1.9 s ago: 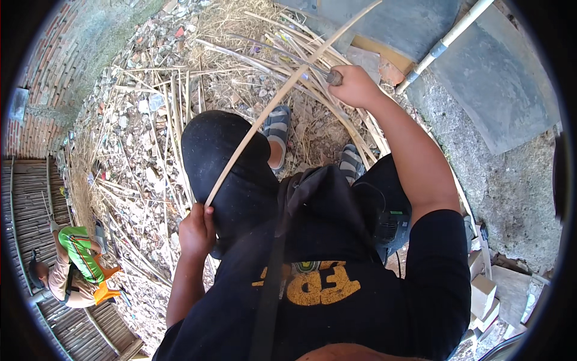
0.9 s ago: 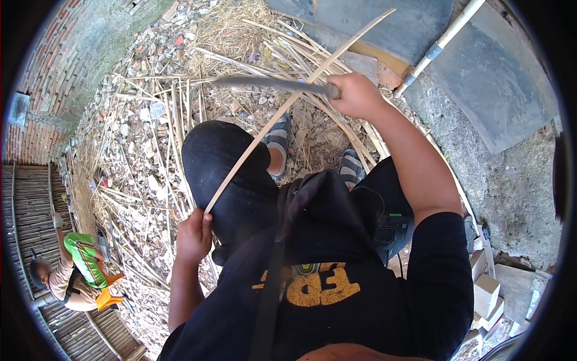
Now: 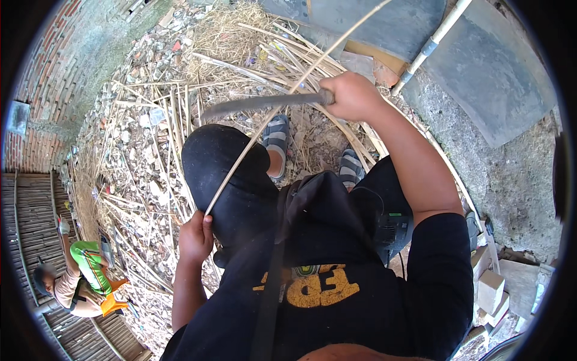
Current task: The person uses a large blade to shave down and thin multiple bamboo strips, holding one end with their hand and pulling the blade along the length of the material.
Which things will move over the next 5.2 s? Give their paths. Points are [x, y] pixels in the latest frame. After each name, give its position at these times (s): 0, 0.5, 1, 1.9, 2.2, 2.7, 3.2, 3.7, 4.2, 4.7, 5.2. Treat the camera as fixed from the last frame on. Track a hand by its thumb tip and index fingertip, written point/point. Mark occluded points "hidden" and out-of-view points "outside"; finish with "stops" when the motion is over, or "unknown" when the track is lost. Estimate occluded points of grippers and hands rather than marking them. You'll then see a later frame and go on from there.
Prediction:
long thin bamboo strip: [279, 106] [287, 102] [286, 104] [283, 104] [282, 104] [284, 103] [284, 102] [278, 94] [266, 74] [250, 72] [249, 72]
machete with wooden handle: [269, 101] [307, 53] [312, 52] [310, 38] [307, 36] [310, 38] [311, 39] [318, 30] [320, 24] [378, 1] [445, 33]
right hand: [328, 100]/[330, 93] [345, 83]/[350, 77] [341, 82]/[351, 78] [334, 86]/[340, 79] [334, 87]/[341, 79] [334, 86]/[342, 83] [333, 82]/[343, 81] [333, 76]/[342, 70] [338, 69]/[347, 63] [366, 45]/[375, 44] [419, 78]/[425, 78]

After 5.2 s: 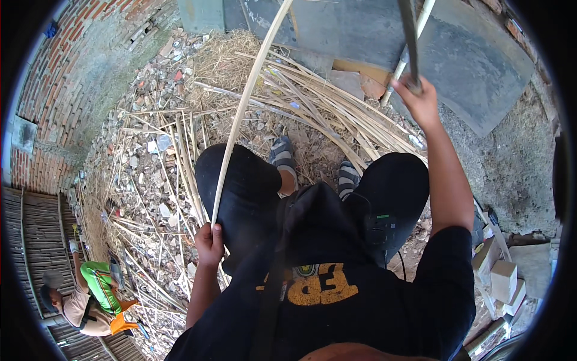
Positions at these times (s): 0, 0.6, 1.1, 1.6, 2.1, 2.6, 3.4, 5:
long thin bamboo strip: [245, 97] [229, 99] [225, 101] [228, 103] [235, 109] [253, 113] [257, 113] [289, 112]
machete with wooden handle: [410, 36] hidden hidden hidden hidden [448, 115] [259, 103] [282, 58]
left hand: [218, 223]/[215, 239] [216, 222]/[215, 236] [218, 221]/[215, 235] [219, 221]/[216, 235] [221, 219]/[218, 234] [221, 222]/[218, 236] [214, 218]/[216, 226] [214, 203]/[210, 210]

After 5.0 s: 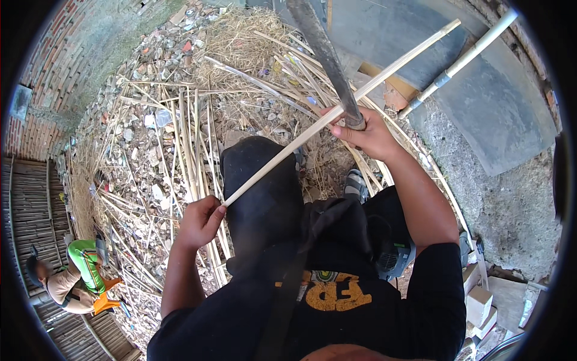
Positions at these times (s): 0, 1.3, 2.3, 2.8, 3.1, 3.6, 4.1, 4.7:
long thin bamboo strip: [323, 122] [305, 113] [300, 124] [304, 126] [301, 126] [308, 132] [312, 131] [296, 123]
machete with wooden handle: [326, 59] [281, 151] [289, 122] [281, 143] [284, 129] [281, 134] [283, 132] [276, 125]
left hand: [223, 207]/[217, 213] [232, 210]/[223, 212] [235, 223]/[226, 232] [234, 223]/[226, 233] [234, 222]/[225, 233] [235, 224]/[224, 234] [235, 219]/[224, 229] [232, 217]/[225, 228]
right hand: [332, 133]/[327, 118] [332, 156]/[340, 145] [339, 146]/[344, 137] [337, 155]/[339, 145] [342, 149]/[341, 142] [336, 147]/[335, 138] [336, 145]/[336, 138] [333, 143]/[332, 135]

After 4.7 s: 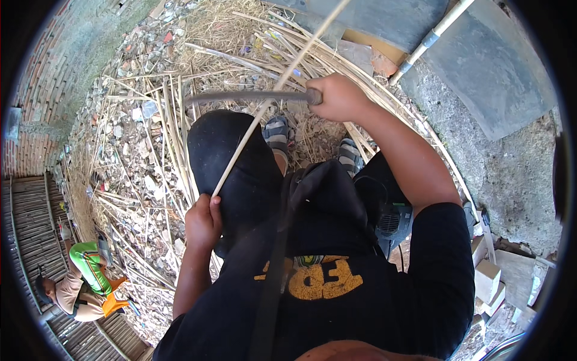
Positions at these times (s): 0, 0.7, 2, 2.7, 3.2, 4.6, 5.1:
long thin bamboo strip: [274, 92] [275, 94] [272, 91] [278, 90] [288, 91] [288, 94] [285, 86]
machete with wooden handle: [252, 95] [250, 119] [257, 72] [253, 103] [266, 84] [257, 102] [270, 73]
right hand: [315, 108]/[314, 100] [316, 113]/[315, 104] [320, 94]/[318, 85] [320, 104]/[314, 91] [330, 96]/[326, 84] [321, 106]/[319, 97] [325, 93]/[325, 84]

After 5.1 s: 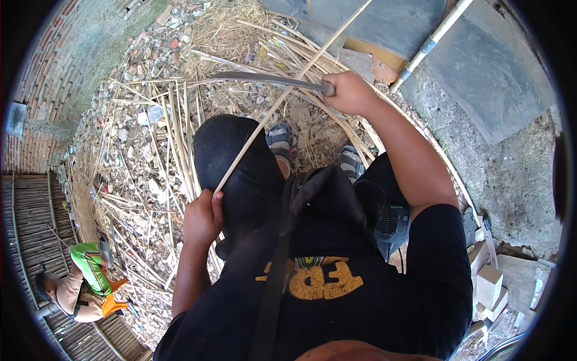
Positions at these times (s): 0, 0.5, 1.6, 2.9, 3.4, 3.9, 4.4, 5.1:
long thin bamboo strip: [287, 92] [277, 89] [278, 93] [318, 75] [336, 53] [336, 57] [336, 47] [314, 55]
machete with wooden handle: [272, 79] [268, 79] [291, 55] [335, 39] [342, 41] [343, 48] [336, 45] [310, 46]
left hand: [219, 192]/[211, 205] [219, 192]/[212, 205] [222, 192]/[214, 203] [218, 171]/[208, 184] [216, 130]/[208, 142] [233, 144]/[224, 154] [231, 150]/[224, 161] [226, 152]/[219, 163]
right hand: [326, 98]/[325, 89] [326, 100]/[319, 85] [334, 85]/[337, 76] [382, 84]/[385, 69] [393, 85]/[396, 71] [394, 94]/[396, 77] [391, 94]/[393, 74] [378, 86]/[381, 68]

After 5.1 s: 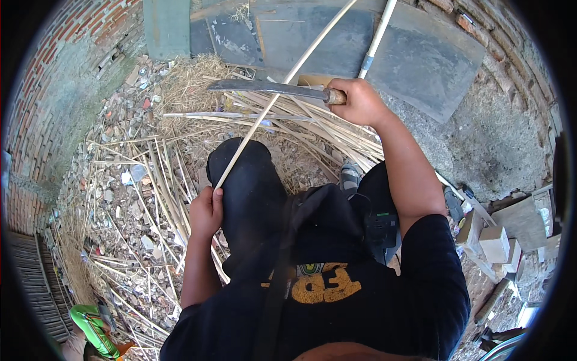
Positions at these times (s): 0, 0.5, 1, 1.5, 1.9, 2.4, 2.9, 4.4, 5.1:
long thin bamboo strip: [278, 95] [251, 100] [258, 102] [270, 115] [278, 111] [284, 123] [285, 124] [286, 113] [283, 117]
machete with wooden handle: [275, 88] [270, 86] [269, 86] [263, 110] [269, 109] [272, 118] [274, 123] [269, 120] [262, 121]
left hand: [220, 188]/[214, 200] [213, 189]/[210, 200] [217, 188]/[214, 200] [221, 206]/[216, 220] [223, 202]/[217, 215] [229, 215]/[222, 228] stops
right hand: [332, 105]/[330, 92] [332, 105]/[335, 97] [325, 108]/[320, 90] [319, 117]/[314, 102] [323, 118]/[319, 104] [327, 121]/[321, 111] [330, 124]/[326, 112] [317, 129]/[320, 116] [313, 135]/[312, 122]

